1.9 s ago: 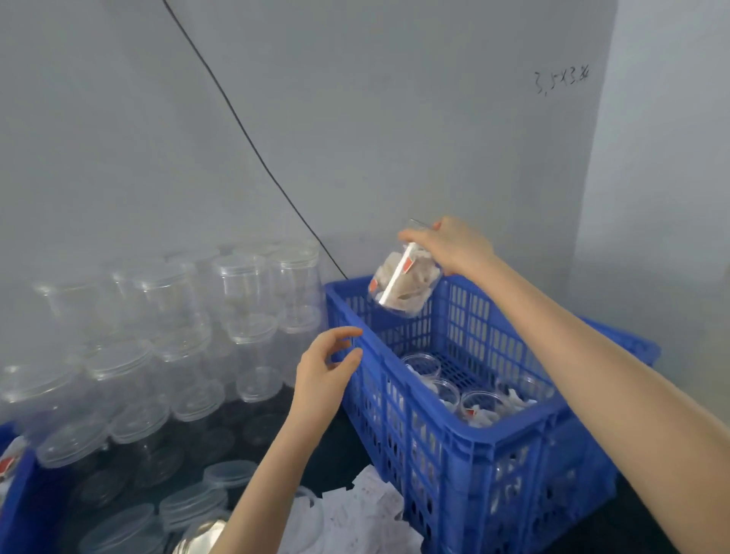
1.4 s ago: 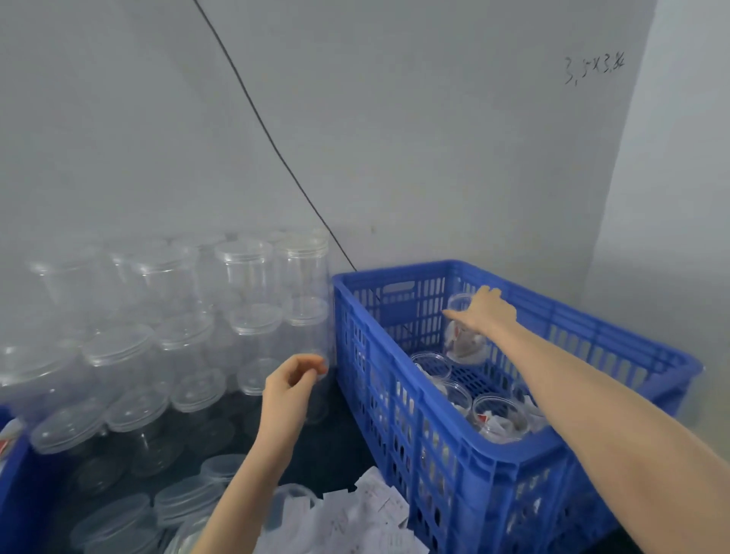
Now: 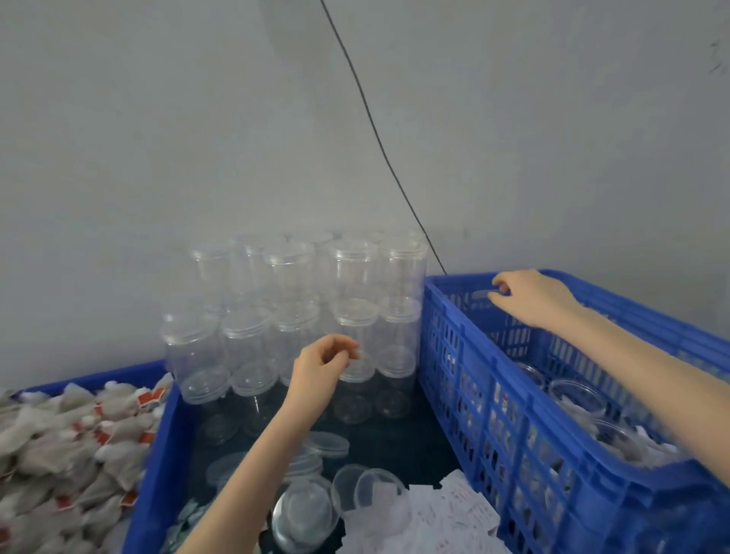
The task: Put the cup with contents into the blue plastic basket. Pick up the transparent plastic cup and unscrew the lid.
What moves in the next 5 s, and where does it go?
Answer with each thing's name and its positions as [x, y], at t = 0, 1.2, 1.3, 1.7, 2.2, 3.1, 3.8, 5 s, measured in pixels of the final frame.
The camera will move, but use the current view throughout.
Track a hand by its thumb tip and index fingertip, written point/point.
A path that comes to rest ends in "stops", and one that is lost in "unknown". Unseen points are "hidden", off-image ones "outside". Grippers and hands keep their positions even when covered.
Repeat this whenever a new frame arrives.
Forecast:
clear plastic jar: [293, 280] [288, 281] [288, 282] [262, 283] [288, 430] [280, 452] outside [290, 495]
clear plastic screw lid: [290, 252] [284, 253] [284, 255] [252, 254] [272, 383] [261, 419] [237, 502] [264, 484]
left hand: [341, 356]/[358, 352] [306, 282]/[253, 268] [305, 281]/[258, 267] [282, 286]/[228, 266] [257, 391]/[251, 374] [302, 419]/[271, 378] [244, 493]/[297, 416] [312, 439]/[282, 412]
right hand: [490, 292]/[494, 284] [289, 410]/[280, 403] [291, 409]/[283, 402] [296, 387]/[311, 344] [260, 446]/[285, 379] [241, 473]/[283, 406] outside/[244, 485] [259, 548]/[295, 448]

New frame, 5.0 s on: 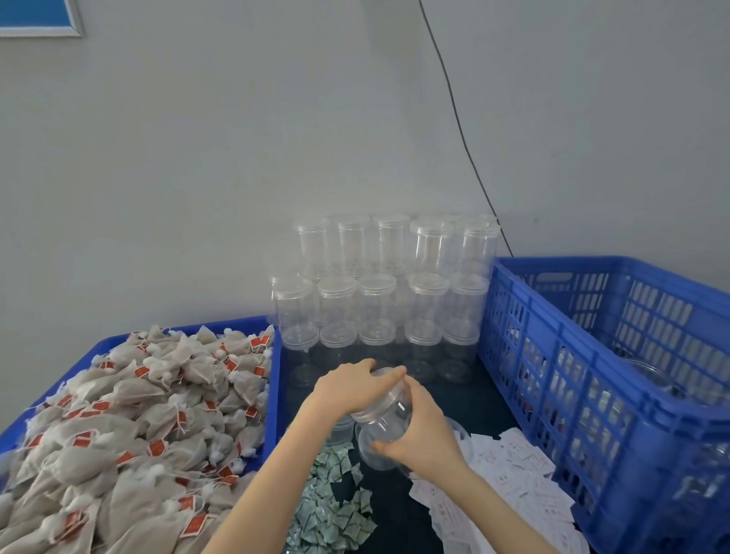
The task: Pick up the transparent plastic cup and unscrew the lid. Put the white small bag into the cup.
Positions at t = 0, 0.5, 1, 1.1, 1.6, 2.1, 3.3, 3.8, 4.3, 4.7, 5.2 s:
clear plastic jar: [387, 411] [390, 409] [389, 407] [398, 407] [463, 403] [449, 389] [316, 445] [310, 450] [305, 452] stops
clear plastic screw lid: [378, 391] [380, 386] [376, 379] [358, 344] [404, 361] hidden [411, 398] stops
small white bag with red tag: hidden hidden hidden hidden hidden hidden hidden hidden hidden [231, 467] [243, 421]
left hand: [407, 369]/[376, 353] [408, 374]/[369, 370] [407, 378]/[376, 357] [385, 342]/[348, 334] [421, 382]/[400, 347] [430, 401]/[430, 384] [266, 472]/[261, 471] [252, 477]/[261, 469] [258, 481]/[263, 467] [230, 446]/[242, 452] [231, 391]/[243, 383]
right hand: [367, 441]/[389, 379] [370, 433]/[391, 376] [371, 431]/[402, 369] [378, 429]/[412, 371] [434, 408]/[479, 373] [424, 398]/[458, 358] [286, 473]/[323, 401] [280, 486]/[315, 415] [277, 491]/[311, 417] stops

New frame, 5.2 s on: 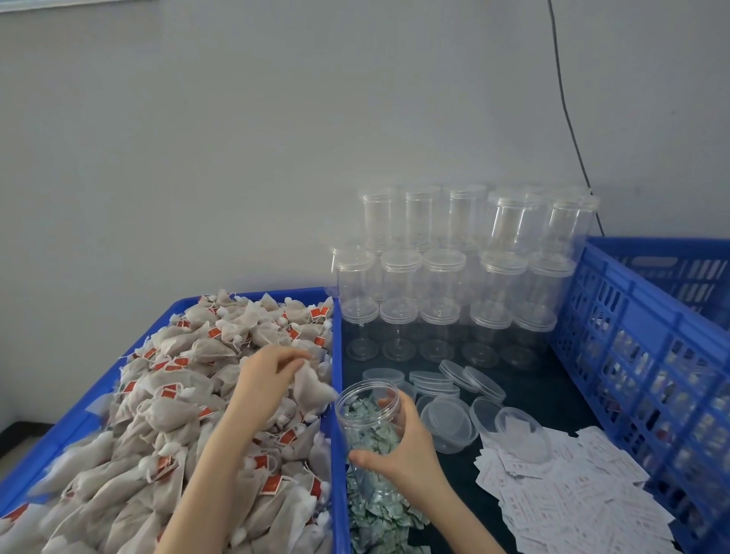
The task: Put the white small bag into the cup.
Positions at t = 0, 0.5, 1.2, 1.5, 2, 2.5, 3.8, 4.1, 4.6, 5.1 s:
small white bag with red tag: [311, 390] [366, 387] [390, 436] [387, 436] [386, 437] hidden hidden hidden hidden hidden
small white bag with red tag: hidden hidden hidden hidden [319, 360] [372, 401] hidden hidden hidden hidden
small white bag with red tag: hidden hidden hidden hidden hidden hidden [364, 377] [375, 449] hidden hidden
left hand: [300, 359]/[311, 352] [353, 358]/[362, 349] [319, 440]/[322, 433] [308, 422]/[311, 415] [309, 341]/[320, 335] [369, 379]/[378, 374] [357, 374]/[351, 364] [367, 399]/[368, 390] [318, 445]/[322, 435] [324, 379]/[311, 376]

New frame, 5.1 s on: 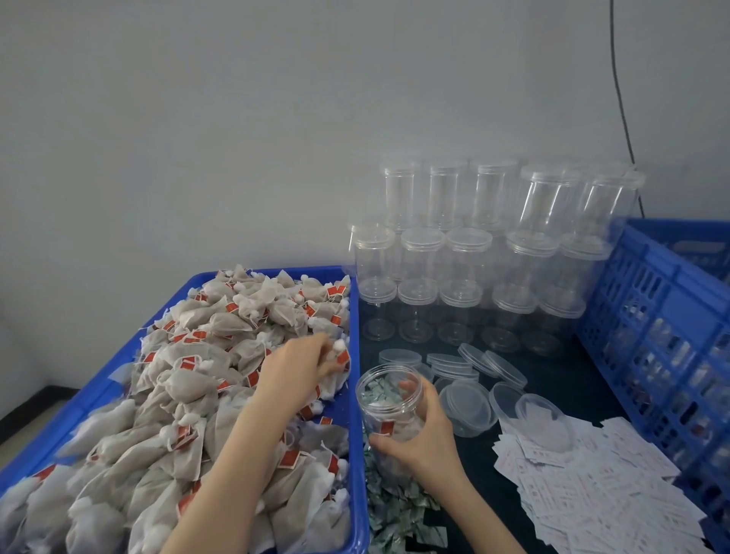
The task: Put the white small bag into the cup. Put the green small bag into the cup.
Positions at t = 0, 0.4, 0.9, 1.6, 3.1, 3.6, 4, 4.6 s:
clear plastic jar: [391, 411] [392, 413] [395, 409] [393, 408] [457, 421] [502, 443] [502, 445] [483, 443]
small white bag with red tag: [333, 368] [386, 362] [396, 413] hidden hidden hidden hidden hidden
small white bag with red tag: hidden hidden hidden hidden [464, 403] [506, 431] [505, 432] [485, 438]
left hand: [342, 357]/[329, 353] [391, 364]/[388, 352] [327, 402]/[334, 386] [338, 411]/[341, 390] [464, 392]/[462, 393] [446, 380]/[455, 380] [399, 432]/[410, 433] [455, 368]/[467, 370]
right hand: [364, 447]/[396, 378] [364, 442]/[396, 374] [368, 447]/[398, 378] [368, 443]/[399, 376] [423, 437]/[461, 375] [468, 459]/[504, 397] [470, 461]/[506, 404] [450, 471]/[491, 414]

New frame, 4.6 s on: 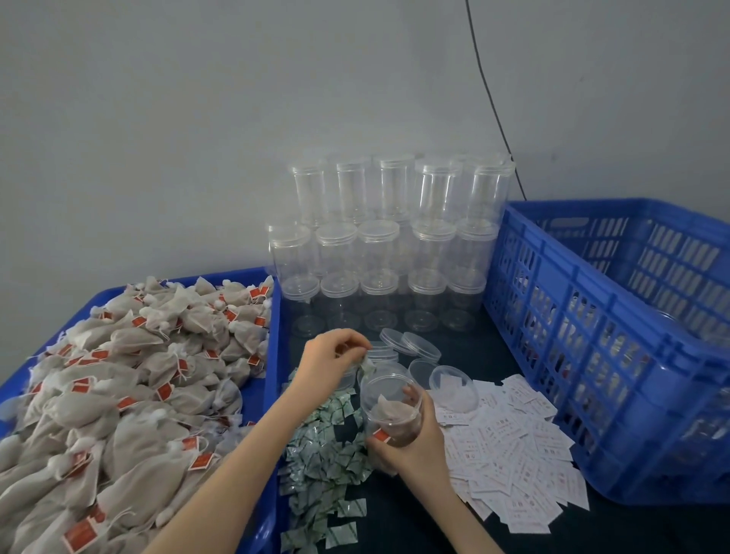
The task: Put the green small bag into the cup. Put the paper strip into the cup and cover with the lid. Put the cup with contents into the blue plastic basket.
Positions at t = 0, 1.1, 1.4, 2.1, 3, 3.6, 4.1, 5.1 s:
clear plastic jar: [392, 416] hidden hidden hidden [390, 422] [405, 373] [550, 186] hidden
white paper strip: hidden hidden hidden hidden [391, 398] [404, 348] hidden hidden

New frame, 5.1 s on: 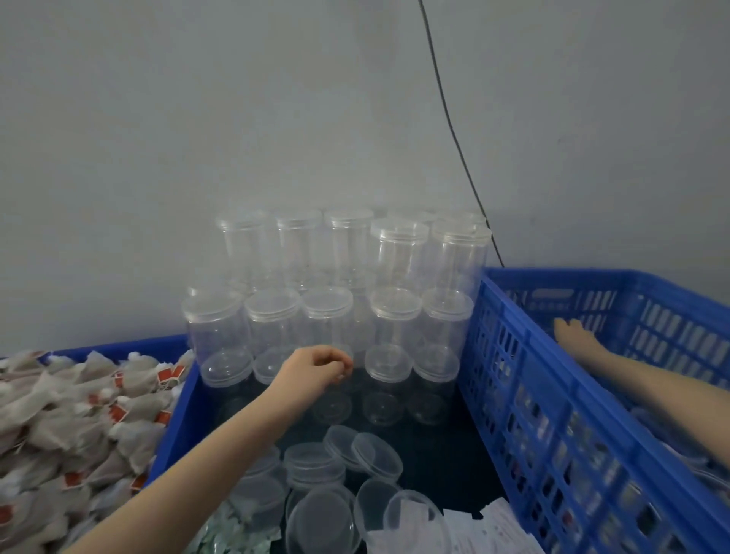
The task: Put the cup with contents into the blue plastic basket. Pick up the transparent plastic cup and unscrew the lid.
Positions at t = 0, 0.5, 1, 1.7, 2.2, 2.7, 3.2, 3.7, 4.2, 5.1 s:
clear plastic jar: [398, 262] [398, 262] [398, 262] [398, 262] [398, 260] [353, 284] [297, 507] [317, 461] [303, 497] [310, 497]
clear plastic screw lid: [399, 231] [399, 231] [399, 231] [399, 231] [400, 230] [350, 233] [299, 410] [318, 386] [305, 421] [294, 453]
left hand: [339, 365]/[354, 368] [342, 367]/[356, 367] [341, 374]/[357, 376] [400, 291]/[362, 248] [366, 267]/[362, 248] [364, 301]/[322, 265] [309, 435]/[332, 361] [353, 394]/[321, 362] [302, 488]/[321, 383] [337, 446]/[302, 409]

